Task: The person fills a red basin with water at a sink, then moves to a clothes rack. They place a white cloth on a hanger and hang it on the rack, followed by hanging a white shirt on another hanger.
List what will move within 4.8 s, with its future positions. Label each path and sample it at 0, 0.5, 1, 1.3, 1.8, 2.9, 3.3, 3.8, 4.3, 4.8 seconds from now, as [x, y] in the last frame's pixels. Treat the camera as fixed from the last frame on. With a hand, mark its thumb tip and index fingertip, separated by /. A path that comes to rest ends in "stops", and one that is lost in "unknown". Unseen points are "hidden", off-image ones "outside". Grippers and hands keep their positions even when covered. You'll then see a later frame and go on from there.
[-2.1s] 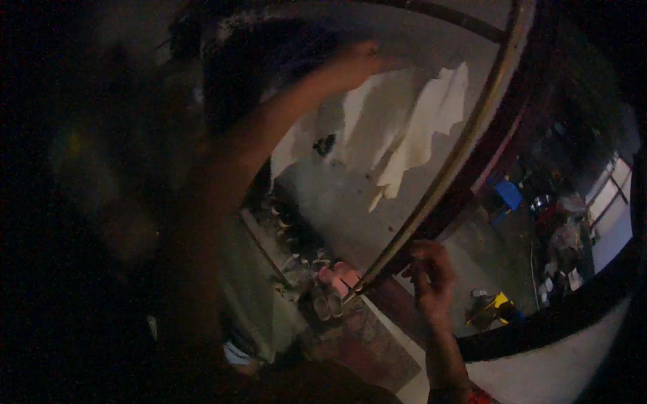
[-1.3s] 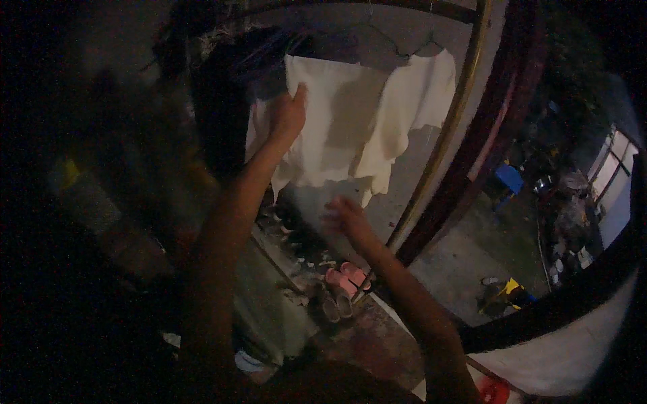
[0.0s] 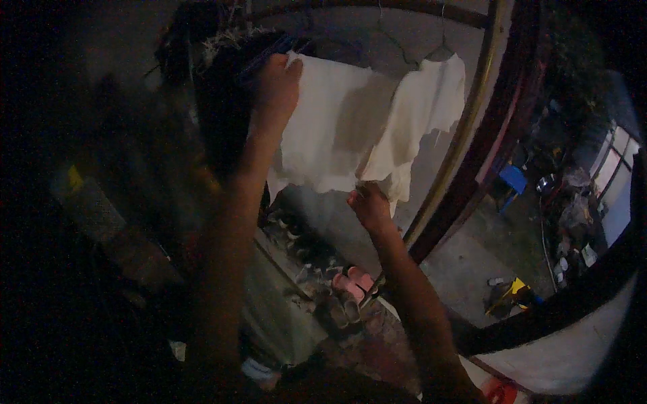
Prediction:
white shirt: [417, 116] [417, 116] [417, 116] [417, 116] [452, 138] [390, 145] [402, 134] [402, 143] [387, 147] [386, 136]
white cloth: [332, 123] [325, 126] [336, 126] [359, 132] [393, 172] stops
left hand: [300, 63]/[291, 61] [312, 54]/[299, 54] [322, 59]/[311, 57] [330, 94]/[322, 80] [466, 139]/[446, 104] [373, 199]/[370, 186] [382, 212]/[371, 195] [380, 196]/[363, 181] [362, 201]/[351, 179] [368, 192]/[354, 176]
right hand: [364, 181]/[358, 180] [349, 106]/[355, 87] [358, 122]/[363, 100] [371, 218]/[380, 198] [419, 236]/[431, 213] [393, 245]/[388, 234] [374, 259]/[375, 246] [410, 211]/[409, 204] [430, 201]/[428, 193] [425, 187]/[424, 181]

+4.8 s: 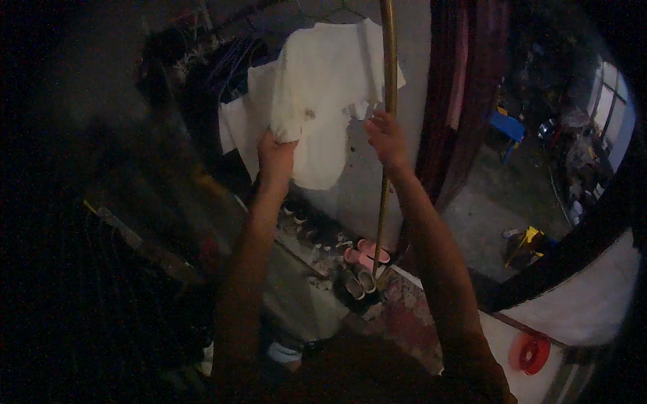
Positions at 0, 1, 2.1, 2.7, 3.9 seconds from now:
white shirt: [323, 86] [415, 88] [398, 135] [407, 158] [472, 251]
green wire hanger: [344, 11] [363, 0] [390, 50] [439, 79] [530, 211]
left hand: [302, 130]/[292, 122] [332, 118]/[332, 111] [362, 41]/[371, 37] [442, 221]/[441, 217] [459, 240]/[478, 226]
right hand: [369, 121]/[370, 117] [425, 53]/[417, 37] [478, 109]/[461, 104] [506, 162]/[493, 150] [553, 261]/[544, 245]

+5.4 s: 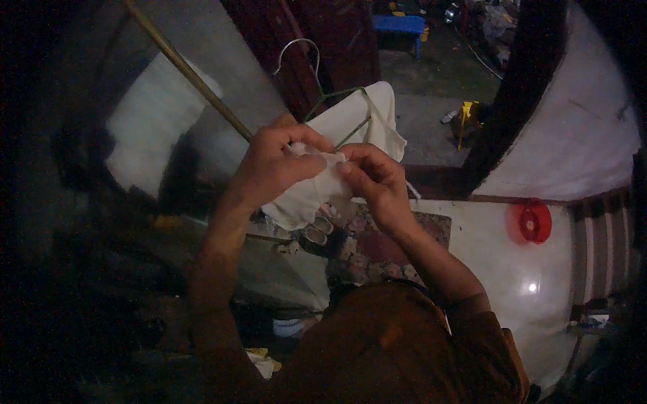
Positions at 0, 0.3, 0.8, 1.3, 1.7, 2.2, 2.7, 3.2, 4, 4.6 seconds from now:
white shirt: [339, 146] [307, 144] [305, 146] [324, 142] [354, 142] [350, 139] [350, 152] [346, 153] [351, 149] [340, 157]
green wire hanger: [326, 98] [288, 92] [279, 92] [300, 87] [332, 71] [334, 67] [330, 69] [328, 69] [344, 66] [335, 72]
left hand: [319, 162]/[322, 147] [292, 165]/[287, 153] [284, 156]/[285, 150] [303, 161]/[300, 152] [332, 145]/[330, 137] [333, 141]/[334, 130] [325, 156]/[327, 131] [316, 153]/[315, 133] [332, 134]/[330, 129] [323, 143]/[324, 137]
right hand: [342, 169]/[339, 158] [365, 162]/[371, 146] [361, 176]/[356, 160] [366, 153]/[365, 131] [371, 141]/[372, 127] [361, 145]/[366, 128] [372, 142]/[368, 129] [369, 150]/[367, 135] [359, 147]/[363, 128] [348, 151]/[347, 132]

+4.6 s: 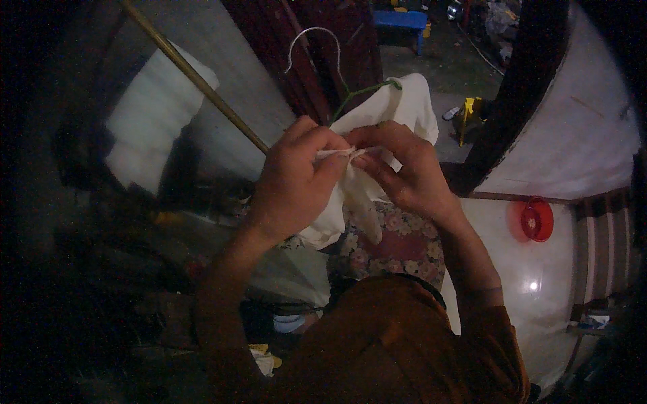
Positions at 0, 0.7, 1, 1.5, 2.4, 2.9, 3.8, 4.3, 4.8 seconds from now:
white shirt: [354, 167] [344, 149] [339, 146] [332, 149] [348, 130] [337, 141] [316, 149] [303, 147] [304, 139]
green wire hanger: [350, 95] [318, 79] [313, 76] [308, 83] [327, 60] [311, 69] [285, 76] [255, 75] [254, 68]
left hand: [341, 156]/[341, 151] [323, 140]/[318, 132] [322, 136]/[317, 127] [305, 141]/[313, 129] [323, 117]/[336, 105] [306, 128]/[322, 118] [289, 130]/[303, 113] [262, 127]/[270, 109] [258, 121]/[268, 106]
right hand: [360, 162]/[360, 145] [392, 176]/[399, 162] [354, 179]/[358, 167] [367, 181]/[366, 162] [369, 170]/[364, 157] [373, 181]/[377, 170] [351, 192]/[353, 176] [358, 191]/[354, 180] [360, 178]/[359, 167]

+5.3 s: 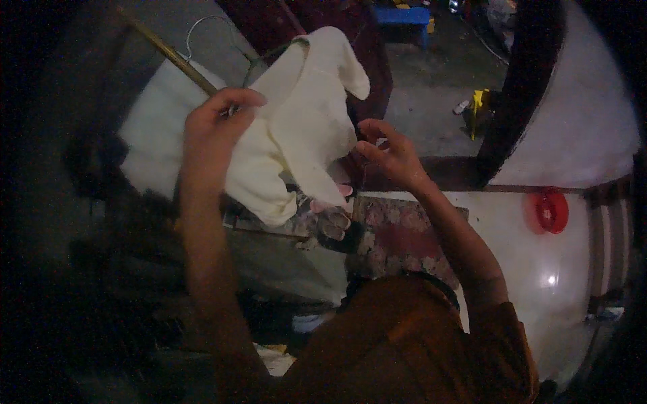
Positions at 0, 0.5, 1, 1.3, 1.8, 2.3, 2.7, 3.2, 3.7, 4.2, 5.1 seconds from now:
white shirt: [298, 126] [303, 126] [307, 130] [308, 130] [314, 95] [306, 84] [305, 88] [314, 96] [306, 92] [307, 122] [212, 171]
green wire hanger: [253, 63] [246, 68] [267, 71] [268, 61] [264, 12] outside hidden hidden hidden [279, 47] [158, 128]
left hand: [250, 114]/[257, 100] [234, 112]/[242, 106] [249, 108]/[257, 104] [243, 106]/[226, 84] [247, 117]/[197, 90] [281, 139]/[243, 127] [240, 136]/[245, 132] [239, 140]/[239, 138] [192, 153]/[176, 155] [230, 116]/[224, 114] [184, 173]/[178, 164]
right hand: [360, 148]/[362, 130] [392, 144]/[393, 134] [313, 68]/[312, 38] [303, 59]/[301, 52] [298, 7]/[294, 5] outside outside outside outside [313, 51]/[313, 50] [172, 149]/[175, 144]

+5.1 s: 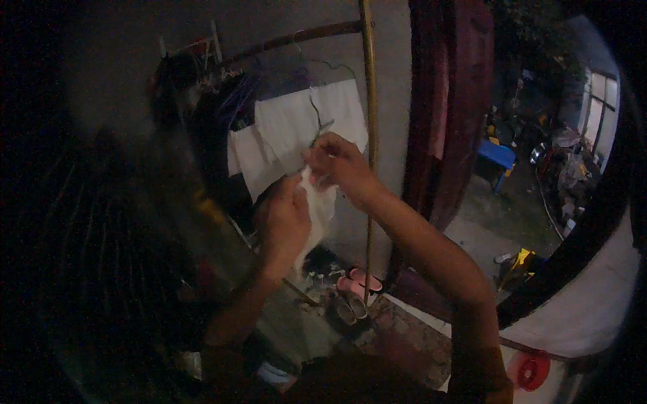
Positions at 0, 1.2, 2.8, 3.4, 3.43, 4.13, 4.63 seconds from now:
white shirt: [316, 207] [326, 119] [330, 126] [332, 117] [332, 117] hidden hidden
green wire hanger: [320, 127] [334, 55] [345, 57] hidden hidden hidden hidden
left hand: [301, 192]/[299, 177] [292, 75]/[297, 69] [285, 170]/[288, 164] [296, 230]/[289, 218] [297, 244]/[292, 234] [320, 378]/[319, 375] unknown
right hand: [310, 158]/[312, 156] [392, 244]/[390, 243] [315, 190]/[316, 189] [370, 240]/[366, 241] [376, 252]/[372, 254] [339, 362]/[338, 368] outside

